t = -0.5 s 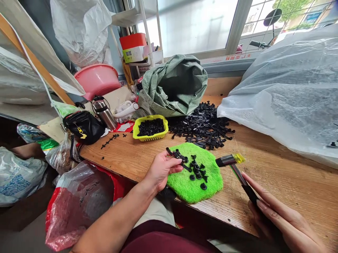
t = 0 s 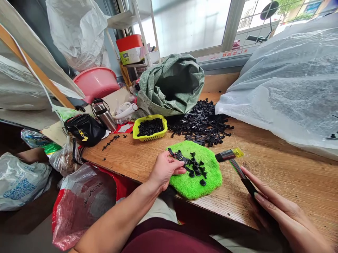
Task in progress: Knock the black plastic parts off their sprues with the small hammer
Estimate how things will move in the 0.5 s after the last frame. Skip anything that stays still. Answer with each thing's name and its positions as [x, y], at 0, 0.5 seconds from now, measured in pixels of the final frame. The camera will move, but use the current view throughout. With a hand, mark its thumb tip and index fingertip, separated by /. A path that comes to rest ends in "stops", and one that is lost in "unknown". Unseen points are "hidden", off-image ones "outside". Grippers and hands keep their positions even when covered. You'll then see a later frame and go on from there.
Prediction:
small hammer with yellow and black head: [243, 177] [212, 176]
right hand: [253, 192]/[240, 170] [247, 196]/[217, 171]

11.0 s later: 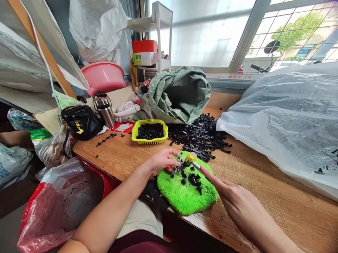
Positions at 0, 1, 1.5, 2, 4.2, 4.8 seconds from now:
small hammer with yellow and black head: [201, 169] [214, 176] [210, 176] [213, 180] [220, 196] hidden
black plastic sprue with round stubs: [181, 167] [182, 169] [182, 169] [182, 169] [175, 184] [177, 184]
left hand: [186, 165]/[180, 158] [186, 170]/[180, 156] [187, 170]/[179, 156] [189, 169]/[179, 156] [176, 179]/[180, 177] [176, 179]/[180, 180]
right hand: [223, 188]/[202, 166] [232, 197]/[217, 172] [232, 196]/[214, 172] [234, 202]/[218, 177] [238, 219]/[220, 191] unknown

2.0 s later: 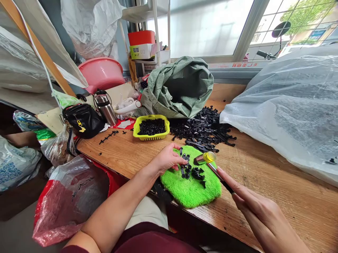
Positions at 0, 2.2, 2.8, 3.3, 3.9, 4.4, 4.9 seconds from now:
small hammer with yellow and black head: [217, 173] [224, 189] hidden hidden [225, 182] [244, 191] [208, 163]
black plastic sprue with round stubs: [185, 163] [178, 178] [180, 178] [178, 178] [177, 177] [172, 170] [174, 172]
left hand: [192, 163]/[181, 151] [179, 173]/[182, 172] [179, 173]/[183, 174] [179, 172]/[182, 177] [180, 172]/[178, 182] [179, 166]/[180, 172] [176, 167]/[177, 171]
right hand: [238, 195]/[222, 170] [243, 211]/[224, 184] unknown

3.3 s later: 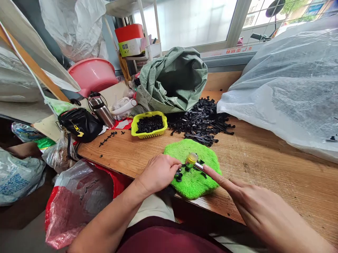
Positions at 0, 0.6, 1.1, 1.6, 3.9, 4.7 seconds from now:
small hammer with yellow and black head: hidden [225, 170] [245, 177] [206, 154] [251, 178] [218, 149]
black plastic sprue with round stubs: [180, 172] [178, 171] [173, 165] [175, 166] [188, 145] [188, 145]
left hand: [180, 166]/[184, 170] [180, 166]/[180, 175] [179, 160]/[180, 166] [176, 161]/[178, 165] [194, 145]/[184, 142] [196, 144]/[183, 141]

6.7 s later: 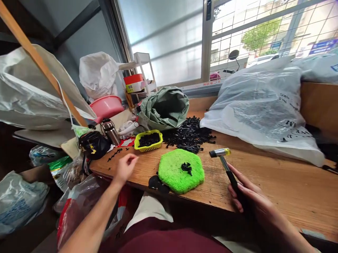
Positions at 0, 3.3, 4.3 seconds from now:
left hand: [137, 159]/[136, 162] [177, 165]/[180, 167] [176, 173]/[180, 178]

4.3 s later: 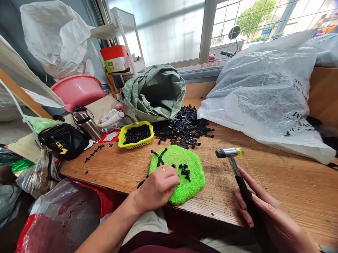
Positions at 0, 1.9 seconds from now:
small cross-shaped black plastic sprue: [160, 157] [159, 169]
left hand: [174, 182]/[180, 189] [153, 168]/[155, 169]

